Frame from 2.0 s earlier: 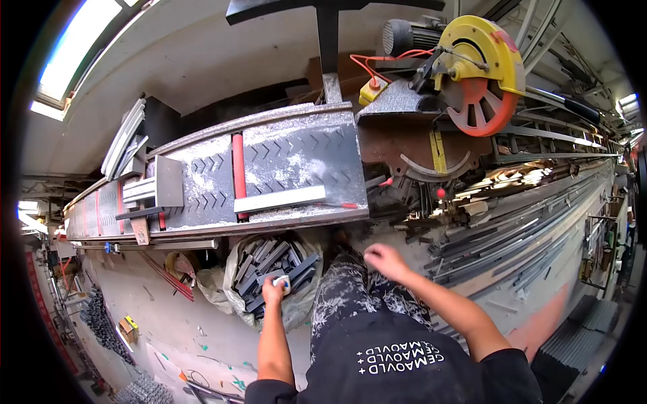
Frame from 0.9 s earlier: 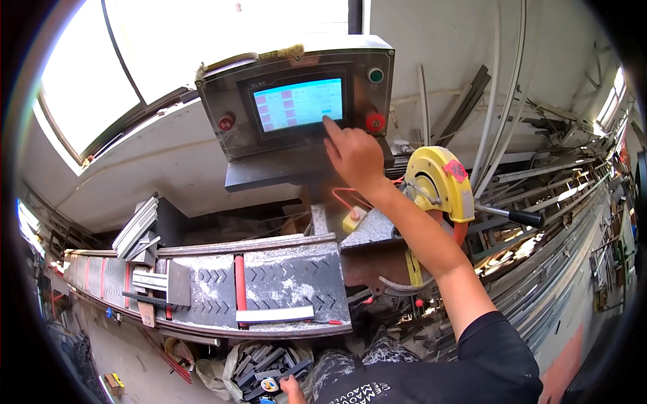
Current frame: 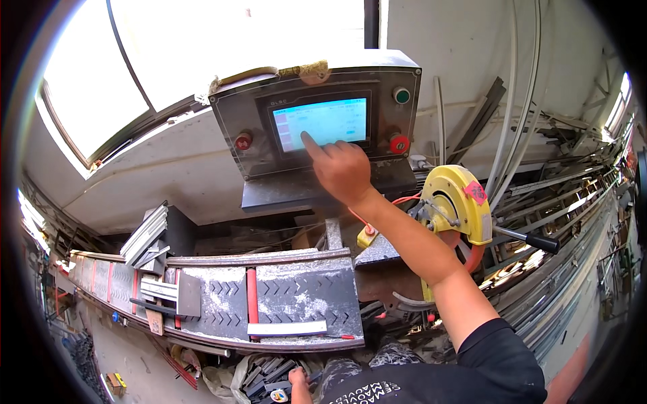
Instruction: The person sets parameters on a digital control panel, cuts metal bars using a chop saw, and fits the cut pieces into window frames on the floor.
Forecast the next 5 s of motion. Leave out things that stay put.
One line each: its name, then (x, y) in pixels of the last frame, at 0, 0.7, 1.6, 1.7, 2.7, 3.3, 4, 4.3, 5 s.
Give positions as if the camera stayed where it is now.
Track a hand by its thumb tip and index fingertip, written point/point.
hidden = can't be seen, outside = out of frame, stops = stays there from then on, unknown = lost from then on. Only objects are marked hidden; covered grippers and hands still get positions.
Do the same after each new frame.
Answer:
right hand: (321, 157)/(306, 135) (330, 157)/(321, 141) (321, 163)/(310, 145) (319, 161)/(309, 143) (325, 162)/(317, 150) (325, 153)/(316, 134) (320, 162)/(314, 148) stops

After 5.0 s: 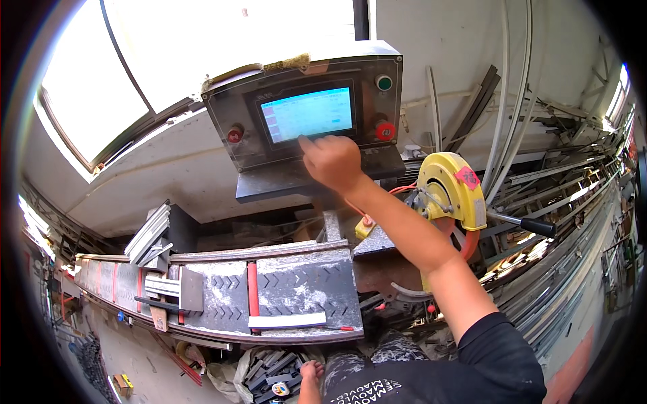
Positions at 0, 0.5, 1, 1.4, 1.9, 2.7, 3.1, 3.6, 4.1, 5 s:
gray metal bar: hidden hidden hidden hidden hidden hidden hidden hidden (388, 269) (307, 281)
left hand: (314, 360)/(315, 361) (314, 365)/(315, 365) (315, 349)/(316, 350) (316, 354)/(319, 356) (314, 358)/(316, 358) (308, 360)/(308, 361) (328, 365)/(330, 366) (359, 361)/(356, 362) (335, 342)/(333, 342) (332, 277)/(332, 275)
right hand: (310, 152)/(304, 139) (339, 152)/(326, 135) (347, 148)/(341, 133) (346, 146)/(344, 143) (348, 148)/(344, 143) (331, 224)/(336, 227) (445, 279)/(444, 277) (458, 253)/(457, 250) (389, 268)/(390, 270) (411, 267)/(412, 270)

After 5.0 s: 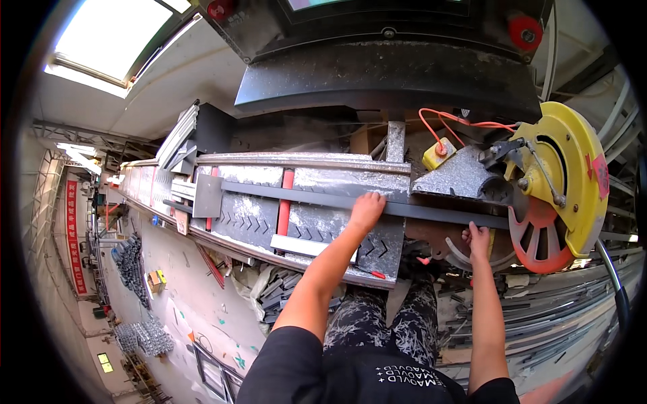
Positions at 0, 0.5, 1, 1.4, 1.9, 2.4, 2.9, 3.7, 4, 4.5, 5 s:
yellow chop saw head with handle: (561, 180) (561, 180) (561, 180) (578, 189) (531, 211) (512, 208) (507, 203) (557, 196) (564, 176) (562, 171) (562, 171)
gray metal bar: (349, 203) (374, 196) (361, 197) (364, 195) (357, 191) (358, 189) (366, 188) (375, 219) (346, 283) (319, 326) (264, 337)
long gray metal stock bar: hidden (609, 233) (607, 230) (594, 226) (591, 232) (588, 229) (608, 246) (608, 246) hidden hidden hidden
left hand: (379, 206)/(380, 203) (373, 203)/(371, 194) (393, 207)/(389, 195) (405, 205)/(399, 195) (401, 204)/(395, 193) (394, 201)/(391, 187) (392, 199)/(388, 184) (400, 234)/(399, 217) (408, 305)/(397, 287) (340, 328)/(326, 315) (274, 339)/(264, 337)
right hand: (471, 223)/(471, 225) (465, 207)/(462, 213) (454, 232)/(450, 231) (608, 303)/(613, 284) (508, 341)/(511, 338) (492, 327)/(496, 327) (484, 321)/(489, 320) (577, 322)/(587, 320) (617, 282)/(621, 261) (633, 260)/(635, 238) unknown

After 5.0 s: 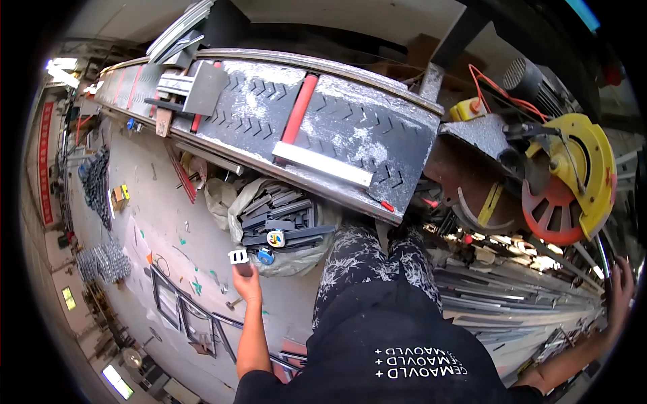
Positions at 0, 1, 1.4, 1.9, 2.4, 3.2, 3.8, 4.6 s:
left hand: (255, 267)/(243, 264) (255, 267)/(241, 268) (272, 265)/(268, 272) (312, 224)/(304, 225) (315, 229)/(316, 231) (318, 228)/(317, 231) stops
right hand: (616, 269)/(619, 259) (614, 267)/(612, 268) (614, 248)/(626, 239) unknown

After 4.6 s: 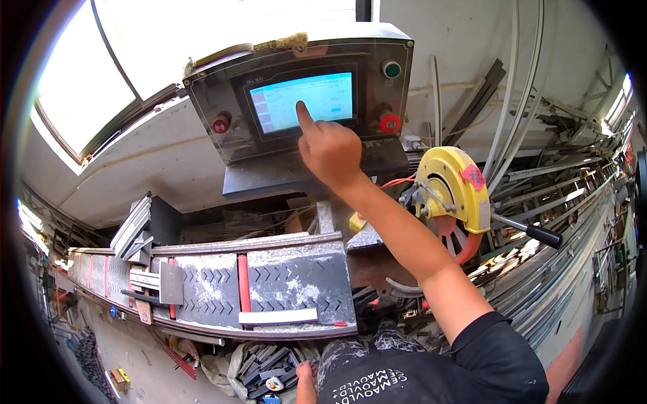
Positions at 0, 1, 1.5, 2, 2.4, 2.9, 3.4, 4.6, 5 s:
gray metal bar: hidden hidden hidden hidden hidden (388, 264) (304, 273) (310, 265) (301, 263)
long gray metal stock bar: hidden hidden hidden hidden (516, 221) (534, 215) hidden hidden hidden
left hand: (309, 360)/(308, 363) (310, 346)/(310, 350) (312, 354)/(311, 356) (334, 351)/(334, 352) (337, 357)/(339, 358) (342, 339)/(339, 341) (349, 276)/(342, 258) (335, 270)/(330, 258) (337, 267)/(333, 257)
right hand: (310, 134)/(302, 104) (346, 140)/(340, 124) (370, 303)/(365, 297) (453, 248)/(454, 245) (444, 245)/(443, 243) (365, 267)/(363, 267) (394, 306)/(394, 300) (417, 299)/(417, 292) (552, 202)/(559, 193)

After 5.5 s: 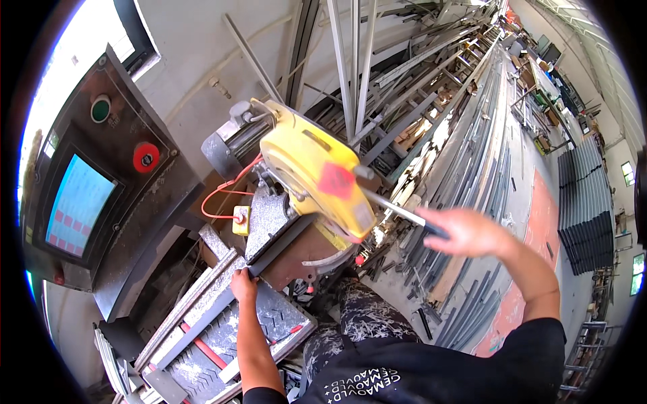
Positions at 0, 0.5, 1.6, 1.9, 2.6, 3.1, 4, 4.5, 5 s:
yellow chop saw head with handle: (313, 177) (317, 189) (316, 194) (317, 194) (323, 142) (295, 159) stops
gray metal bar: (226, 299) (226, 298) (233, 284) (228, 289) (277, 302) (345, 342) (400, 392) outside outside
long gray metal stock bar: (392, 133) (397, 134) (469, 127) (469, 127) (469, 127) (469, 127) hidden hidden hidden
left hand: (256, 280)/(247, 274) (253, 283)/(244, 271) (249, 281)/(241, 270) (249, 279)/(240, 267) (292, 306)/(274, 301) (378, 314)/(356, 322) (393, 354)/(388, 356) outside/(402, 402) outside
right hand: (430, 244)/(421, 210) (408, 270)/(412, 261) (396, 273)/(399, 263) (393, 271)/(396, 260) (369, 184)/(386, 173) (307, 136)/(299, 130) (371, 147)/(367, 148) (317, 385)/(312, 385) outside

